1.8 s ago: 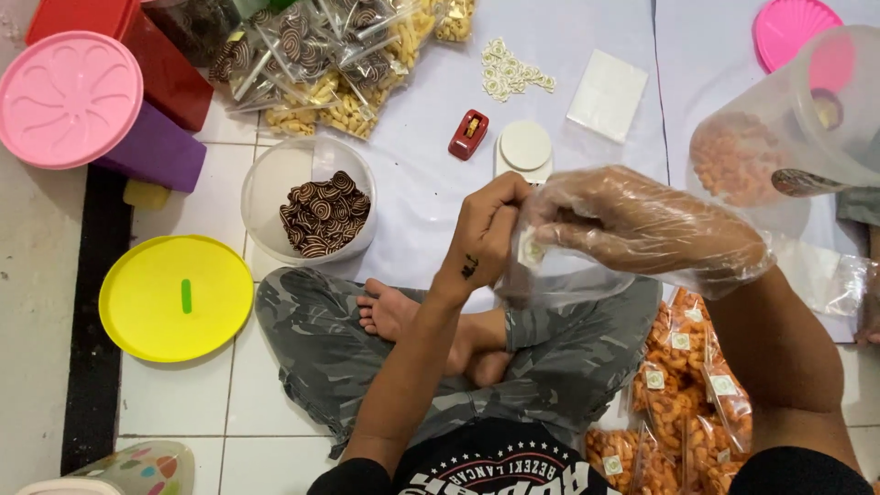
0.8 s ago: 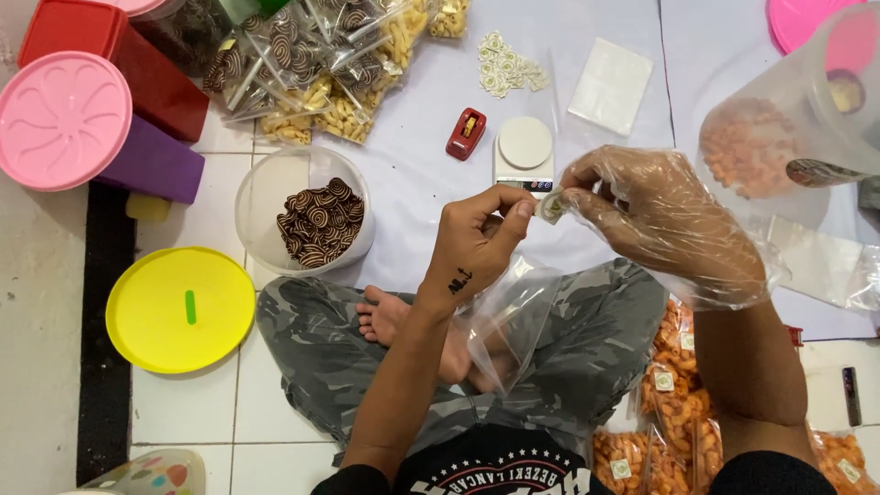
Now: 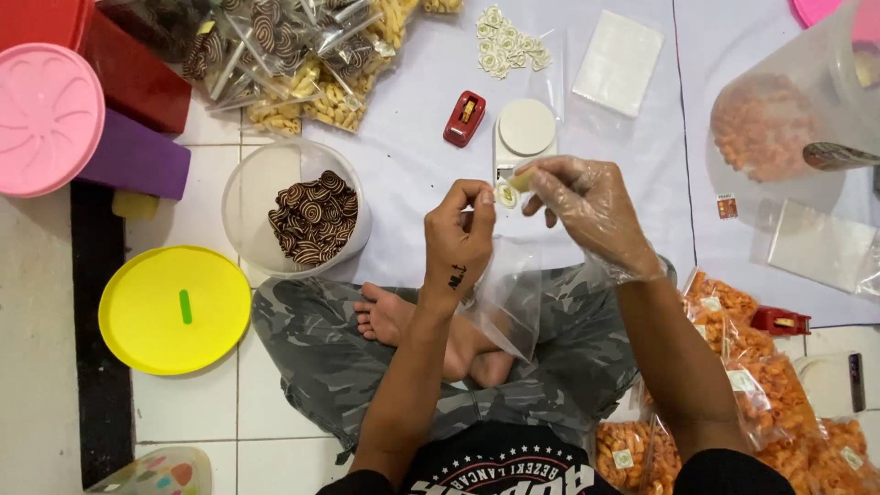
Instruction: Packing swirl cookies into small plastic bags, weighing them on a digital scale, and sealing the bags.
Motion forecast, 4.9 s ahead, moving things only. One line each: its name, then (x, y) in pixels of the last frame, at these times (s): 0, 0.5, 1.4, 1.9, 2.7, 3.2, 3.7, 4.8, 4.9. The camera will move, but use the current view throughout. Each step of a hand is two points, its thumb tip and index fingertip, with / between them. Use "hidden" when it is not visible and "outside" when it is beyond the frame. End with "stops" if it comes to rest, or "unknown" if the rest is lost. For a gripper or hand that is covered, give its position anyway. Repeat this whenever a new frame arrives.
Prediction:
clear plastic cookie bag: (505, 289) (471, 238) (501, 239) (508, 286) (507, 233) (543, 233) (530, 193) (484, 206) (455, 217)
small label sticker: (506, 195) (471, 191) (495, 171) (527, 206) hidden hidden (543, 212) (466, 235) (444, 239)
left hand: (479, 192)/(494, 201) (455, 195)/(461, 199) (474, 163)/(484, 175) (511, 200)/(505, 213) (493, 126)/(486, 131) (441, 199)/(489, 169) (497, 213)/(485, 162) (445, 212)/(462, 188) (424, 214)/(439, 200)
right hand: (533, 173)/(521, 171) (529, 44)/(529, 34) (497, 174)/(500, 170) (538, 203)/(536, 204) (494, 256)/(492, 247) (525, 205)/(521, 179) (566, 216)/(576, 190) (596, 154)/(542, 136) (608, 92)/(569, 73)

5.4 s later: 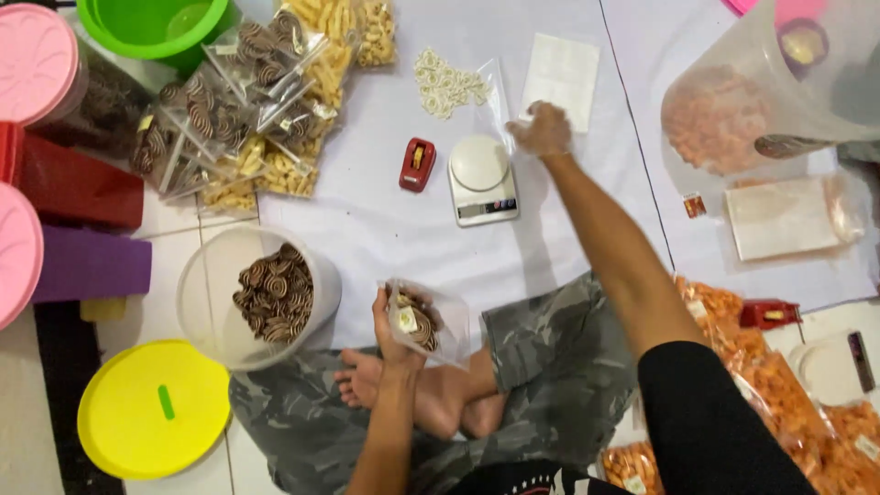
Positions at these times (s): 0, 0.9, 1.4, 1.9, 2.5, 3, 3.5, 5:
clear plastic cookie bag: (424, 322) (439, 308) (448, 244) (458, 235) (481, 331) (495, 401) (477, 375) (494, 351)
small label sticker: (407, 320) (423, 300) (436, 257) (443, 258) (465, 370) (467, 429) (458, 406) (473, 392)
empty clear plastic bag: (516, 113) (567, 118) (565, 108) stops
left hand: (377, 287)/(408, 291) (401, 271)/(427, 271) (418, 242)/(431, 239) (383, 253)/(421, 238) (394, 341)/(410, 308) (442, 376)/(456, 340) (454, 355)/(453, 328) (480, 380)/(487, 372)
right hand: (511, 124)/(532, 112) (574, 93)/(587, 94) (571, 144)/(574, 136) (517, 211)/(513, 206) (592, 259)/(589, 258) (628, 293)/(593, 203) (415, 357)/(382, 333) (566, 318)/(550, 264)

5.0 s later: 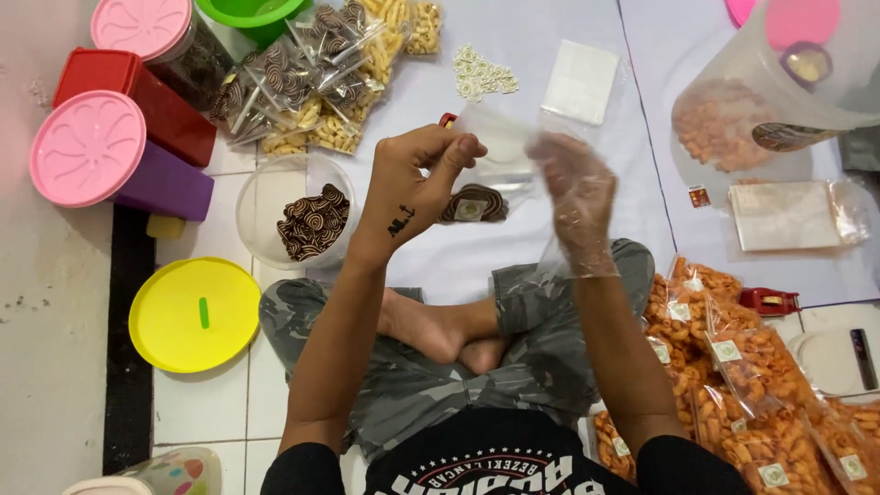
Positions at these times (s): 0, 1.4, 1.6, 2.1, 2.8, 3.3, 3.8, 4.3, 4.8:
clear plastic cookie bag: (488, 172) (520, 159) (517, 164) (489, 141) (528, 188) (506, 189) (501, 161) (497, 179) (492, 177)
small label sticker: (470, 210) (502, 190) (501, 195) hidden hidden hidden hidden hidden hidden
left hand: (472, 133)/(480, 157) (498, 127)/(498, 115) (485, 117)/(483, 119) (486, 96)/(477, 101) (551, 224)/(512, 147) (473, 150)/(512, 166) (454, 153)/(485, 155) (447, 148)/(457, 122) (441, 160)/(454, 138)
right hand: (546, 161)/(539, 139) (586, 135)/(588, 125) (604, 131)/(597, 135) (537, 162)/(558, 118) (545, 138)/(537, 141) (586, 149)/(613, 70) (571, 142)/(577, 129) (579, 145)/(584, 120) (567, 154)/(565, 125)

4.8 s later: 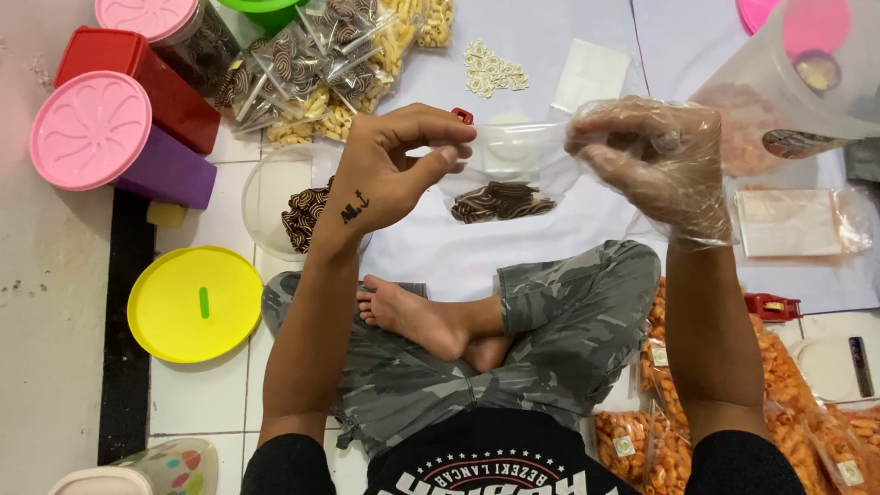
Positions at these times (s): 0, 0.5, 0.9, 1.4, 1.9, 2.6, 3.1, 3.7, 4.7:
clear plastic cookie bag: (506, 175) (503, 173) (522, 156) (496, 172) (487, 185) (497, 180) (509, 172) (522, 191) (495, 184)
left hand: (455, 156)/(469, 134) (457, 142)/(465, 117) (488, 179)/(478, 85) (476, 133)/(478, 118) (460, 136)/(465, 130) (439, 160)/(451, 150) (452, 159)/(452, 150) (531, 155)/(527, 153) (461, 152)/(461, 148)
right hand: (583, 155)/(583, 124) (571, 150)/(579, 115) (587, 127)/(597, 100) (547, 197)/(559, 103) (548, 144)/(554, 130) (580, 158)/(577, 151) (571, 146)/(585, 115) (564, 159)/(562, 126) (572, 164)/(570, 139)

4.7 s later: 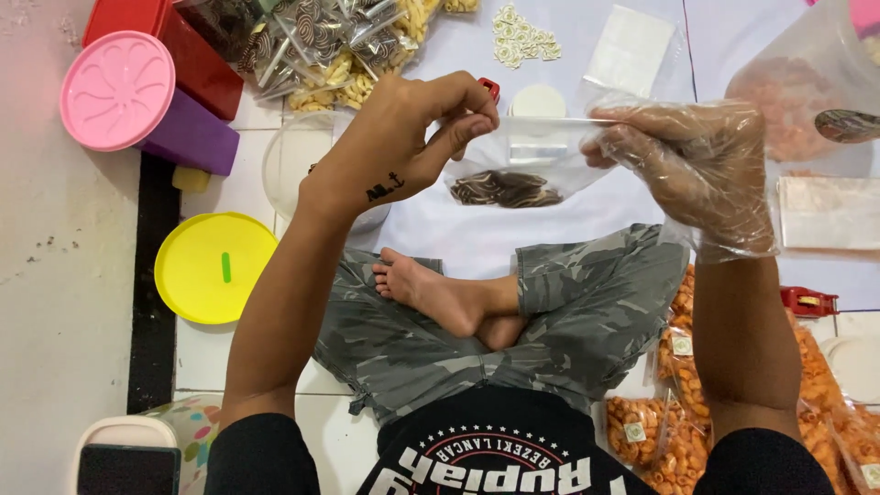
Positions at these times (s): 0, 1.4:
clear plastic cookie bag: (520, 165) (542, 160)
left hand: (486, 129)/(486, 125) (478, 118)/(498, 89)
right hand: (605, 146)/(604, 119) (624, 135)/(630, 117)

